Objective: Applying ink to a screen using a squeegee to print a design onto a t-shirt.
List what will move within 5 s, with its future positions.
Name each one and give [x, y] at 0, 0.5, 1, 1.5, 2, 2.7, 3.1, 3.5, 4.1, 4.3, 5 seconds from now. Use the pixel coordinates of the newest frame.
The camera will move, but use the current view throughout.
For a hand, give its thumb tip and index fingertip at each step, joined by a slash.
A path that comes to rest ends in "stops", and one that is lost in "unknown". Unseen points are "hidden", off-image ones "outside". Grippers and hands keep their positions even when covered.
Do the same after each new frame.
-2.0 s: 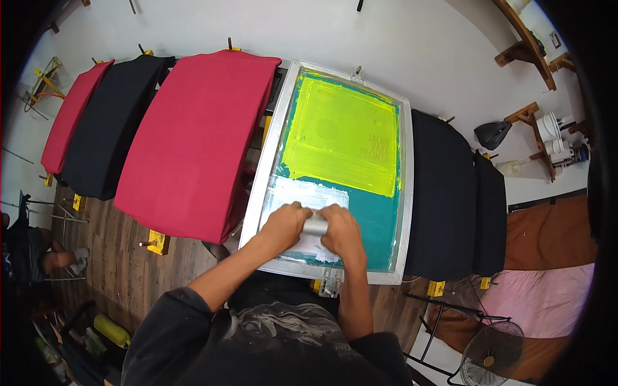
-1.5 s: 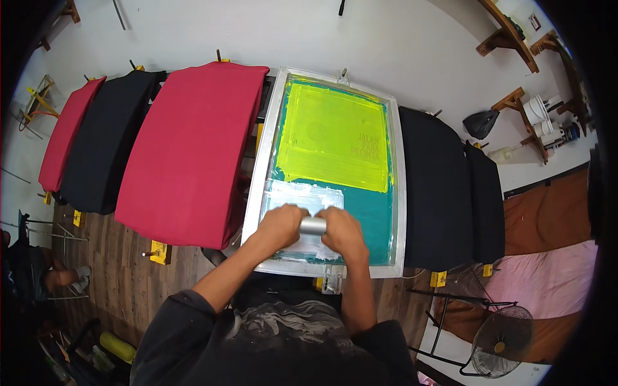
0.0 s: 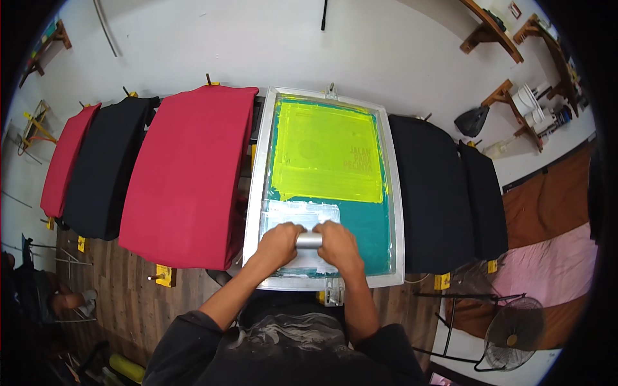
silver metal squeegee: [309, 241] [301, 261] [298, 254] [301, 269] [300, 270] [304, 274] [304, 272] [305, 273] [305, 270] [305, 271] [285, 225]
left hand: [290, 249]/[303, 238] [285, 265]/[295, 252] [282, 258]/[295, 244] [279, 279]/[293, 259] [277, 282]/[294, 261] [280, 287]/[296, 263] [281, 286]/[297, 262] [282, 286]/[297, 263] [282, 283]/[297, 261] [285, 283]/[298, 261] [268, 233]/[281, 222]
right hand: [324, 247]/[317, 238] [316, 265]/[309, 253] [313, 258]/[310, 246] [329, 286]/[341, 273] [323, 304]/[323, 298] [328, 302]/[326, 300] [329, 300]/[327, 300] [328, 299]/[326, 299] [327, 301]/[326, 299] [330, 307]/[336, 300] [302, 232]/[295, 225]

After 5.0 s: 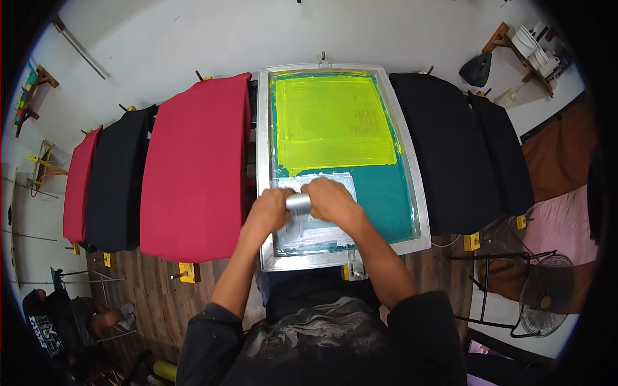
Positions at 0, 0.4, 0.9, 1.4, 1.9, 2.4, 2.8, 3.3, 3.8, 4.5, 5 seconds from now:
silver metal squeegee: [298, 203] [297, 231] [324, 191] [333, 237] [309, 219] [316, 221] [329, 239] [318, 238] [315, 206] [318, 208] [320, 236]
left hand: [283, 214]/[294, 200] [284, 239]/[294, 222] [311, 202]/[318, 194] [316, 244]/[327, 230] [298, 222]/[313, 204] [303, 228]/[310, 209] [318, 245]/[326, 226] [304, 250]/[316, 226] [297, 214]/[312, 197] [303, 215]/[314, 201] [304, 242]/[313, 226]
right hand: [317, 207]/[309, 201] [315, 231]/[307, 223] [343, 198]/[334, 191] [350, 239]/[341, 229] [326, 222]/[320, 207] [333, 231]/[319, 213] [347, 251]/[333, 231] [331, 238]/[322, 227] [329, 206]/[321, 197] [335, 209]/[325, 200] [336, 238]/[324, 222]

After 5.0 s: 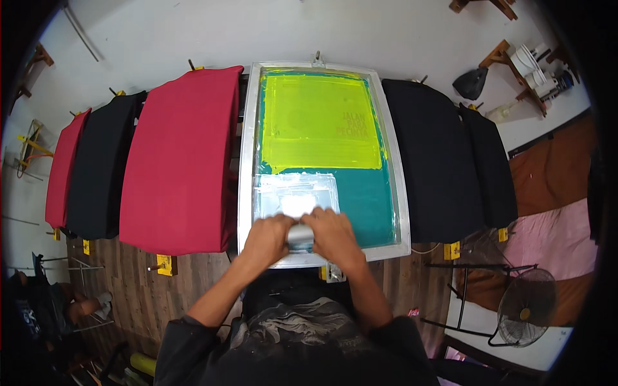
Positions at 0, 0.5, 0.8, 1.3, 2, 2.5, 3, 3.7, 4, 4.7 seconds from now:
silver metal squeegee: [299, 234] [293, 245] [301, 220] [303, 252] [296, 228] [296, 208] [301, 238] [302, 220] [306, 244] [297, 244]
left hand: [283, 239]/[293, 224] [277, 254]/[289, 232] [283, 225]/[296, 211] [286, 261]/[300, 238] [278, 235]/[291, 218] [280, 216]/[293, 203] [284, 246]/[295, 229] [286, 227]/[295, 211] [288, 250]/[298, 234] [281, 251]/[293, 233]
right hand: [315, 237]/[304, 221] [312, 249]/[299, 229] [318, 221]/[307, 210] [322, 257]/[310, 239] [312, 232]/[304, 219] [313, 213]/[306, 204] [318, 239]/[307, 227] [318, 222]/[309, 210] [322, 246]/[312, 236] [315, 245]/[305, 233]

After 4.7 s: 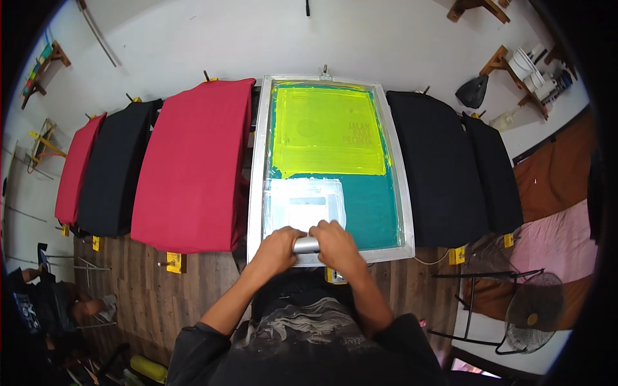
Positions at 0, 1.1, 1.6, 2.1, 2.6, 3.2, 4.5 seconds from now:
silver metal squeegee: [306, 245] [308, 201] [313, 222] [319, 232] [318, 232] [319, 238] [314, 241]
left hand: [291, 251]/[303, 234] [292, 208]/[304, 196] [296, 227]/[306, 217] [297, 236]/[307, 226] [296, 238]/[307, 226] [298, 247]/[308, 231] [297, 251]/[305, 233]
right hand: [323, 246]/[314, 235] [324, 210]/[313, 199] [330, 231]/[318, 217] [351, 256]/[362, 252] [350, 261]/[345, 271] [350, 259]/[349, 271] [338, 273]/[351, 256]

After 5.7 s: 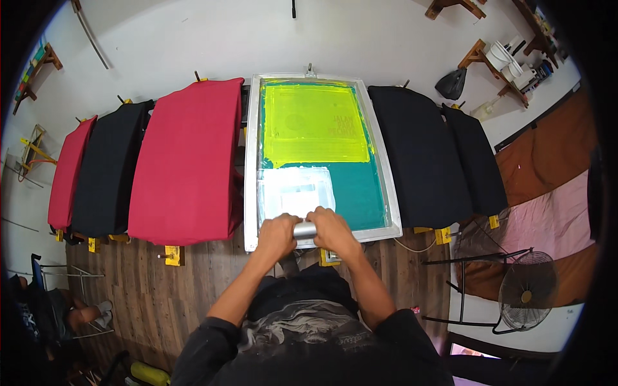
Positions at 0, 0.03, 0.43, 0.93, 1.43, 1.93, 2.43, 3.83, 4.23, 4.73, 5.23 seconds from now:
silver metal squeegee: [304, 231] [305, 226] [303, 184] [316, 210] [307, 173] [308, 179] [310, 183] [280, 173] [279, 194] [278, 182] [278, 176]
left hand: [291, 235]/[298, 223] [291, 230]/[298, 218] [287, 195]/[294, 186] [293, 220]/[299, 208] [286, 186]/[292, 180] [288, 196]/[295, 188] [289, 207]/[295, 199] [279, 188]/[284, 176] [281, 211]/[287, 199] [277, 197]/[286, 186] [279, 196]/[282, 181]
right hand: [319, 235]/[311, 223] [318, 230]/[311, 218] [317, 194]/[310, 184] [320, 217]/[312, 204] [315, 184]/[306, 175] [317, 197]/[307, 187] [320, 207]/[309, 198] [304, 187]/[301, 181] [307, 211]/[304, 204] [303, 199]/[299, 188] [305, 193]/[299, 186]

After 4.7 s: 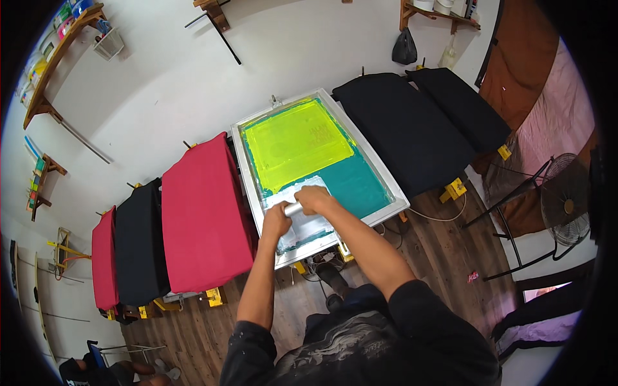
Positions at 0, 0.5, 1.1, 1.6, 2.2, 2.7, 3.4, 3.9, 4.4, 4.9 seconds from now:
silver metal squeegee: [294, 208] [292, 202] [299, 198] [307, 202] [321, 222] [333, 237] [336, 259] stops
aluminum-framed printing screen: [312, 170] [312, 170] [312, 170] [312, 170] [312, 170] [312, 170] [310, 169] [309, 168] [263, 174] [204, 205]
left hand: [285, 218]/[290, 205] [288, 216]/[286, 203] [283, 211]/[290, 199] [292, 224]/[298, 211] [310, 247]/[308, 229] [322, 259]/[298, 230] [267, 242]/[275, 255] [258, 235]/[272, 243] [202, 243]/[219, 249] [151, 263]/[170, 267]
right hand: [309, 210]/[302, 203] [308, 205]/[302, 202] [308, 203]/[303, 198] [317, 214]/[310, 209] [331, 239]/[318, 224] [341, 250]/[333, 223] [393, 184]/[403, 193] [404, 167]/[407, 185] [372, 180]/[370, 195] [283, 204]/[286, 218]

